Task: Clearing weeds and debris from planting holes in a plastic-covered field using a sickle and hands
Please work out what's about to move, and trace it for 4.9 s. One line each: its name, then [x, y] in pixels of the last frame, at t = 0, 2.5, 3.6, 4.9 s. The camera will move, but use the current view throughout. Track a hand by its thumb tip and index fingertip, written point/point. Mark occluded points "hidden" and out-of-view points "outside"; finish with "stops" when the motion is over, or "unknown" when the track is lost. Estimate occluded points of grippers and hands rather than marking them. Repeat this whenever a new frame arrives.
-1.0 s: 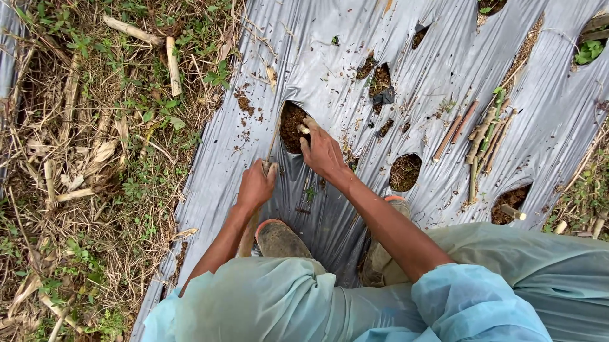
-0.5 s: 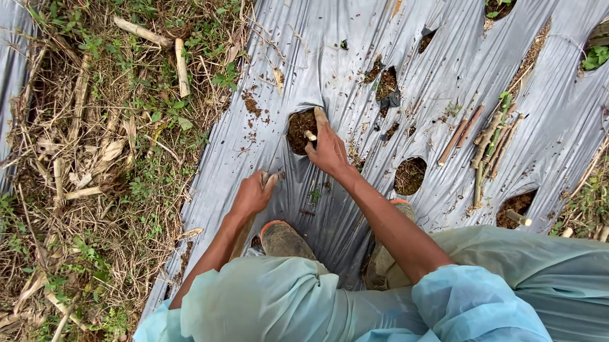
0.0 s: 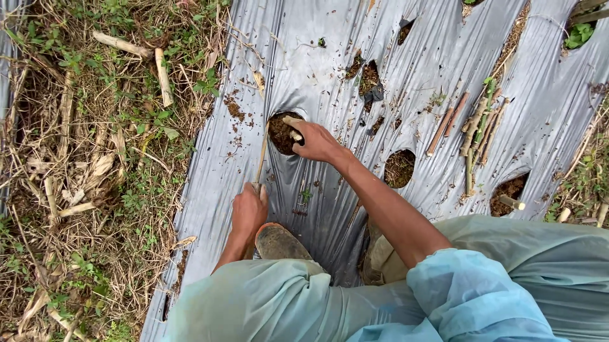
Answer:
wooden-handled sickle: [257, 182] [248, 129] [428, 43] [395, 42]
bundle of stem cuttings: [474, 127] [474, 127] [507, 137] outside
left hand: [261, 188]/[247, 186] [265, 115]/[255, 131] [430, 56]/[420, 45] [400, 46]/[386, 60]
right hand: [290, 147]/[286, 121] [492, 177]/[491, 179] [484, 151]/[502, 144] [546, 5]/[571, 2]

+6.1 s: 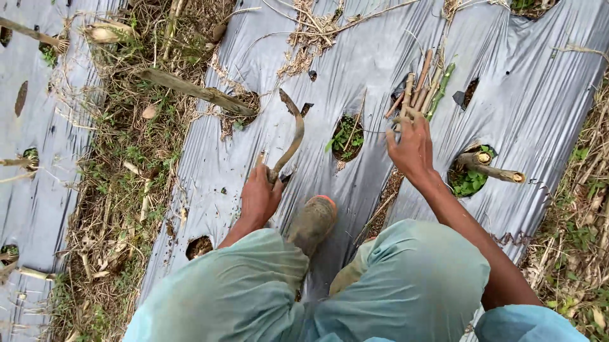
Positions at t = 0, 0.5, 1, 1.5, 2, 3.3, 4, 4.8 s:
wooden-handled sickle: [277, 170] [282, 129] stops
left hand: [278, 181]/[268, 177] [285, 137]/[274, 137] [284, 135]/[269, 134] [285, 137]/[274, 139] stops
right hand: [391, 130]/[396, 121] [399, 134]/[406, 133] [358, 140]/[360, 141] [363, 138]/[362, 136] [359, 142]/[359, 138] [346, 132]/[346, 128] [348, 143]/[353, 140] [341, 152]/[341, 131]

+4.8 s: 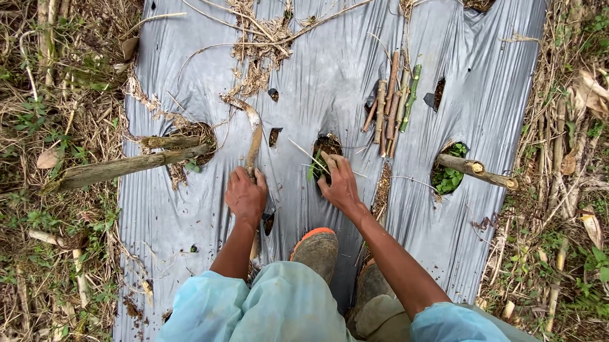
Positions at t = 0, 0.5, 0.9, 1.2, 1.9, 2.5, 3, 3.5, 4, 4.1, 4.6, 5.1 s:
wooden-handled sickle: [250, 164] [251, 164] [252, 164] [252, 164] [252, 165] [251, 164] [252, 163] [250, 167] [254, 170] [253, 175] [258, 178] [258, 180]
clump of weeds with a thin twig: [319, 165] [344, 161] [344, 148] [327, 170] [322, 172] [336, 157] [468, 115] [605, 202] hidden hidden hidden hidden
left hand: [256, 171]/[244, 174] [258, 172]/[246, 175] [258, 172]/[247, 174] [258, 172]/[246, 175] [258, 171]/[247, 175] [257, 171]/[247, 175] [256, 172]/[246, 176] [257, 170]/[244, 178] [263, 180]/[247, 186] [262, 183]/[246, 189] [264, 187]/[246, 186] [264, 189]/[248, 188]
right hand: [323, 175]/[322, 154] [340, 154]/[341, 153] [339, 149]/[337, 147] [337, 173]/[334, 173] [330, 176]/[328, 172] [339, 168]/[343, 169] [459, 132]/[463, 130] [585, 208]/[597, 218] [480, 181]/[470, 184] [474, 183]/[468, 187] [434, 182]/[442, 179] [451, 186]/[456, 197]

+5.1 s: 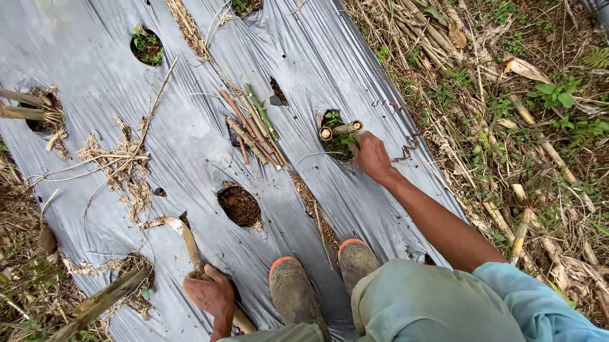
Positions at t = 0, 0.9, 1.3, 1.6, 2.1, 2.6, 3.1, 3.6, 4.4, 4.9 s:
clump of small leafy weeds: [346, 143] [336, 124] [353, 139] [348, 144] [349, 142] [340, 121] [345, 121] [342, 149] [345, 151] [351, 146]
right hand: [351, 146]/[360, 152] [340, 126]/[326, 115] [352, 132]/[353, 133] [356, 139]/[347, 134] [359, 141]/[359, 151] [332, 118]/[342, 127] [347, 115]/[340, 118] [342, 148]/[343, 137] [353, 148]/[354, 152] [357, 152]/[359, 152]

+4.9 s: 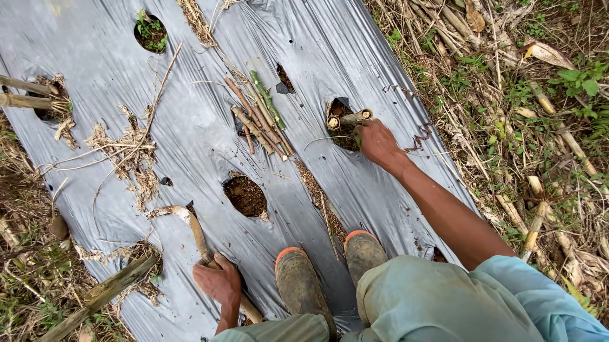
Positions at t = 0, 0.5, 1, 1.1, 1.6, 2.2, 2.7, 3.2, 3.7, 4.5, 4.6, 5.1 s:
wooden-handled sickle: [205, 252] [204, 253] [204, 254] [203, 251] [203, 253] [203, 252] [203, 251] [201, 251] [188, 233] outside outside outside
clump of small leafy weeds: [358, 136] [362, 130] [346, 142] [344, 143] [340, 139] [344, 139] [341, 144] [455, 116] hidden hidden hidden hidden
left hand: [216, 256]/[205, 265] [217, 255]/[198, 265] [216, 256]/[201, 265] [215, 255]/[201, 265] [215, 255]/[200, 265] [215, 255]/[201, 264] [215, 255]/[205, 266] [213, 251]/[205, 262] [200, 235]/[191, 239] outside outside outside
right hand: [363, 142]/[366, 142] [364, 125]/[369, 137] [349, 140]/[348, 140] [343, 142]/[343, 135] [348, 137]/[341, 136] [348, 143]/[344, 146] [341, 148]/[341, 144] [454, 93]/[461, 92] [414, 157]/[413, 131] [435, 227]/[440, 190] outside/[411, 303] outside/[396, 326]

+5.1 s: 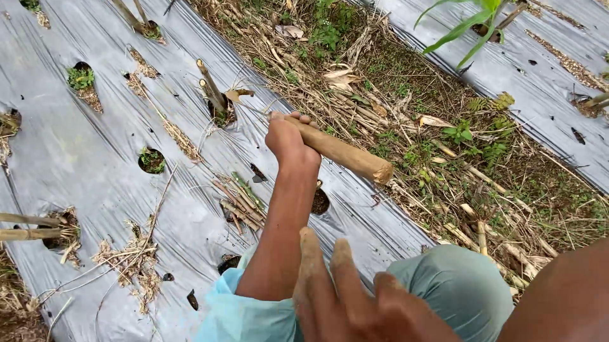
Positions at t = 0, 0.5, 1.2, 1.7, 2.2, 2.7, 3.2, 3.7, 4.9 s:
wooden-handled sickle: [278, 118] [233, 95] [234, 115] [247, 111] [245, 108] [255, 106] [252, 128] [290, 241] [285, 241]
cut dry corn stalk: [311, 191] [311, 191] [318, 173] [342, 198] [328, 204] [335, 209] [344, 228] stops
left hand: [259, 114]/[265, 113] [238, 103]/[241, 104] [242, 122]/[235, 129] [255, 115]/[249, 120] [253, 114]/[246, 119] [265, 111]/[258, 114] [263, 138]/[251, 139] [294, 249]/[286, 250] [292, 244]/[284, 246]
right hand: [335, 323]/[346, 294] [365, 204]/[373, 196] [315, 172]/[327, 179] [335, 194]/[327, 205] [328, 208]/[327, 206] [329, 211]/[332, 208] [329, 221]/[332, 216] stops

